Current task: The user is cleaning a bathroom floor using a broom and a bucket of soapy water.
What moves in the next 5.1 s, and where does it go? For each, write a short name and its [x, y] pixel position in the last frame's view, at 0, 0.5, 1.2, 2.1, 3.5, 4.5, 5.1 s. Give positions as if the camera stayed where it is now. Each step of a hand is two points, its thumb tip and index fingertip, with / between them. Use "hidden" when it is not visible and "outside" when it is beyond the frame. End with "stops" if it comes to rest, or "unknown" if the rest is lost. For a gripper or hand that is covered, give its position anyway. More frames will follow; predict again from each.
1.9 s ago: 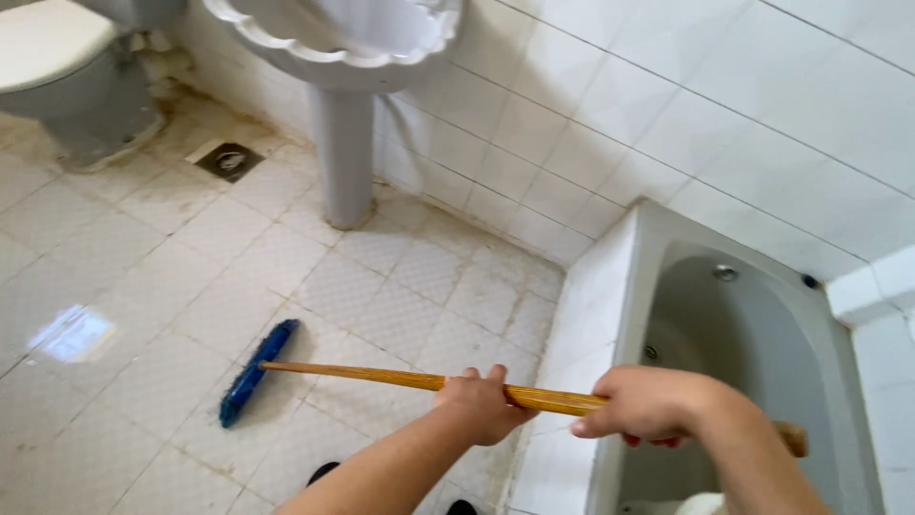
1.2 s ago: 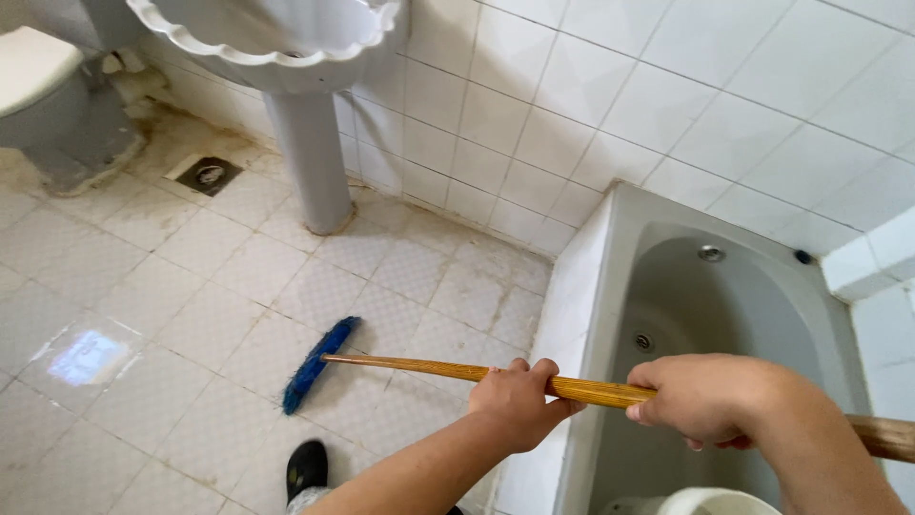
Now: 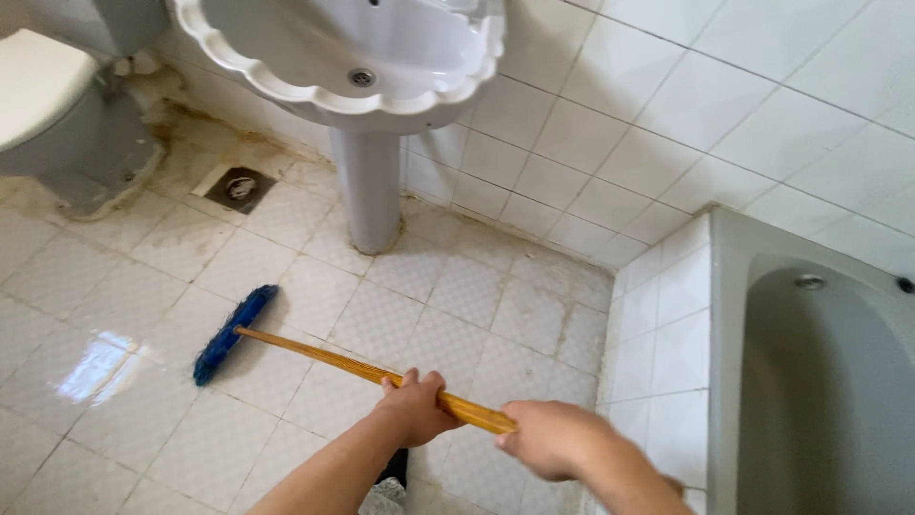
blue broom with wooden handle: [366, 372] [549, 396] [675, 433] [461, 283] [659, 413] [645, 248] [640, 289]
left hand: [463, 423]/[438, 395] [675, 470]/[615, 430] [816, 508]/[755, 478] [538, 339]/[517, 319] outside/[717, 479] [652, 344]/[653, 291] [632, 383]/[641, 341]
right hand: [500, 440]/[511, 436] [747, 496]/[735, 497] outside [585, 341]/[598, 355] outside [730, 345]/[723, 359] [657, 375]/[650, 396]

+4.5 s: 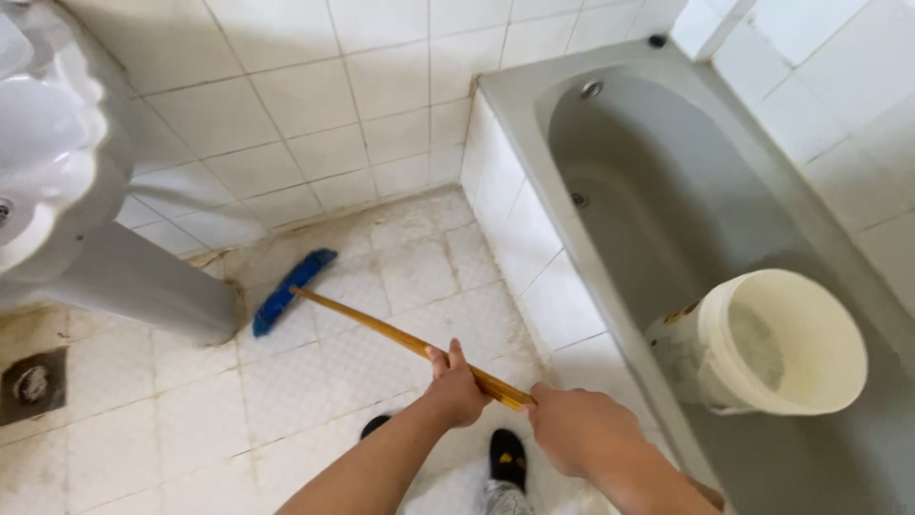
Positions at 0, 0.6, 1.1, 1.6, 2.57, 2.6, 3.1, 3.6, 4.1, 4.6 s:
blue broom with wooden handle: [406, 340] [438, 371] [518, 451] outside outside outside [411, 508] outside outside outside
left hand: [493, 400]/[456, 345] [505, 469]/[483, 402] outside outside outside outside outside outside outside outside
right hand: [532, 408]/[540, 414] [511, 470]/[524, 486] outside outside outside outside outside outside unknown

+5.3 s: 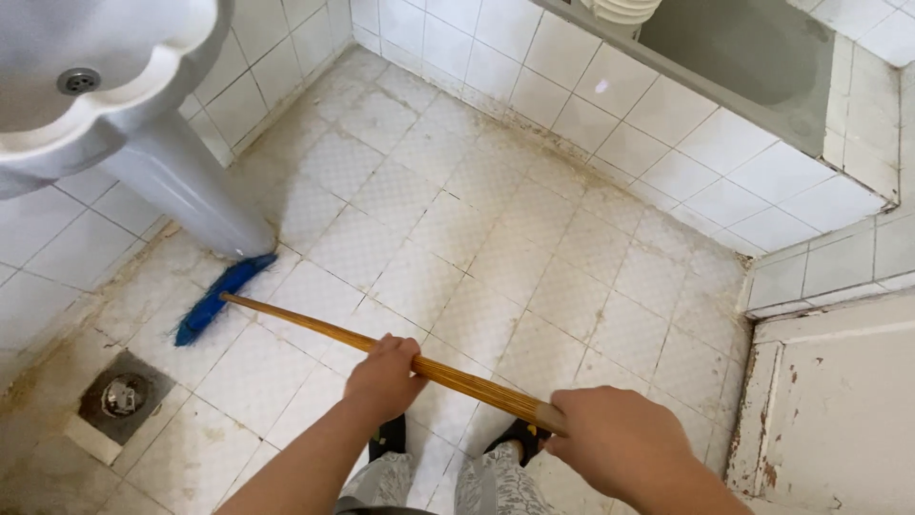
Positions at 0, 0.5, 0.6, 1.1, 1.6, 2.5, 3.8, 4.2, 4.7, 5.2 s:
blue broom with wooden handle: [355, 340] [390, 386] [417, 411] outside outside [142, 482] outside outside outside outside
left hand: [423, 376]/[412, 365] [456, 430]/[444, 408] [477, 447]/[467, 420] outside outside [251, 503]/[242, 443] outside outside outside outside
right hand: [551, 450]/[567, 437] outside outside outside outside outside outside outside outside outside

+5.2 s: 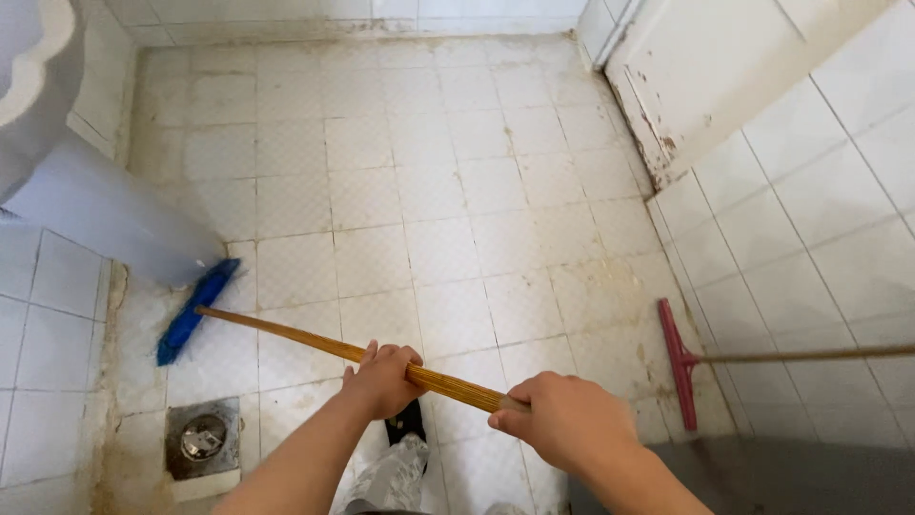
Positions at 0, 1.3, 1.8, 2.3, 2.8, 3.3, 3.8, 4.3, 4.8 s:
blue broom with wooden handle: [343, 351] outside [399, 382] [387, 362] outside outside outside [472, 378] [504, 449]
left hand: [425, 384]/[417, 369] outside [447, 444]/[455, 406] [422, 433]/[423, 387] outside outside outside [479, 437]/[487, 406] outside/[536, 479]
right hand: [492, 422]/[514, 430] outside outside [461, 504]/[477, 511] outside outside outside outside outside

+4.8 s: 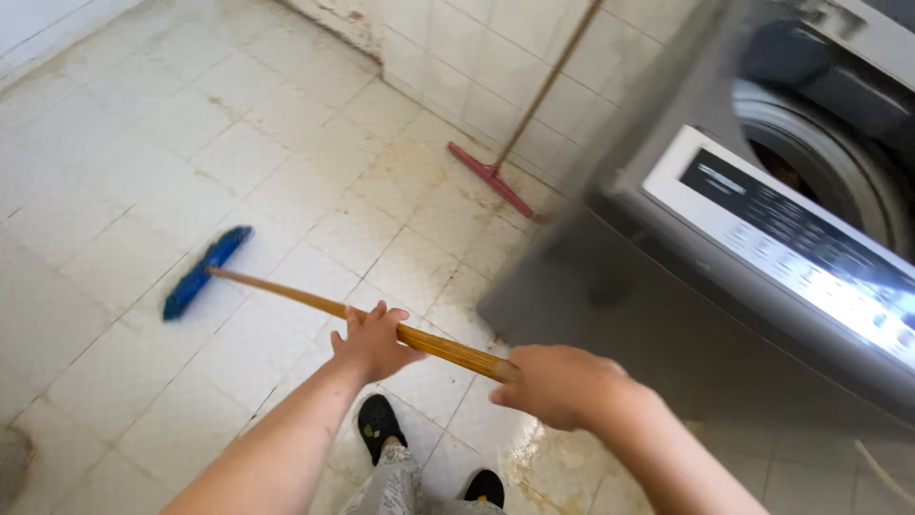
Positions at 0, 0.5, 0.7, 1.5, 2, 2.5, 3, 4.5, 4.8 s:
blue broom with wooden handle: [332, 308] [583, 401] [666, 430] [470, 284] [309, 200] [323, 267] [394, 448] [316, 175] [294, 153]
left hand: [428, 357]/[407, 316] [678, 449]/[624, 395] [759, 486]/[695, 420] [541, 345]/[515, 308] [386, 274]/[376, 230] [394, 353]/[393, 321] outside [288, 285]/[348, 238] [259, 260]/[318, 220]
right hand: [490, 393]/[514, 383] outside outside [659, 388]/[674, 392] [391, 277]/[417, 288] [403, 363]/[429, 379] outside [293, 277]/[308, 307] [270, 228]/[281, 256]

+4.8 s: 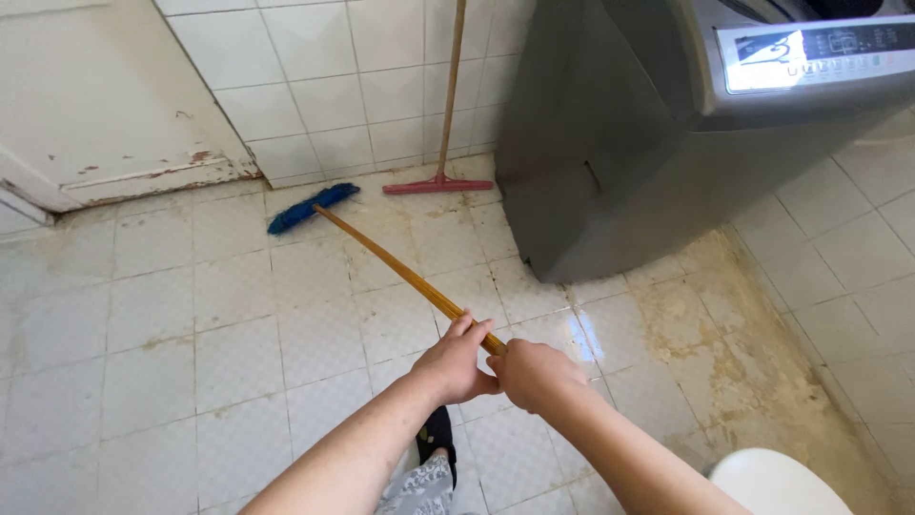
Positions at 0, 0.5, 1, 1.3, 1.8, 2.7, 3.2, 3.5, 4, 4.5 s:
blue broom with wooden handle: [425, 288] [439, 371] [452, 434] [400, 369] [289, 253] [306, 334] outside outside [408, 418] [452, 299]
left hand: [502, 393]/[487, 319] [499, 471]/[506, 412] [529, 488]/[536, 472] [454, 425]/[472, 422] [329, 334]/[345, 311] [350, 423]/[361, 384] outside outside [414, 513]/[433, 477] [449, 386]/[478, 344]
right hand: [492, 361]/[511, 373] [538, 510]/outside outside outside [305, 378]/[325, 394] [303, 501]/outside outside outside outside [420, 435]/[437, 445]

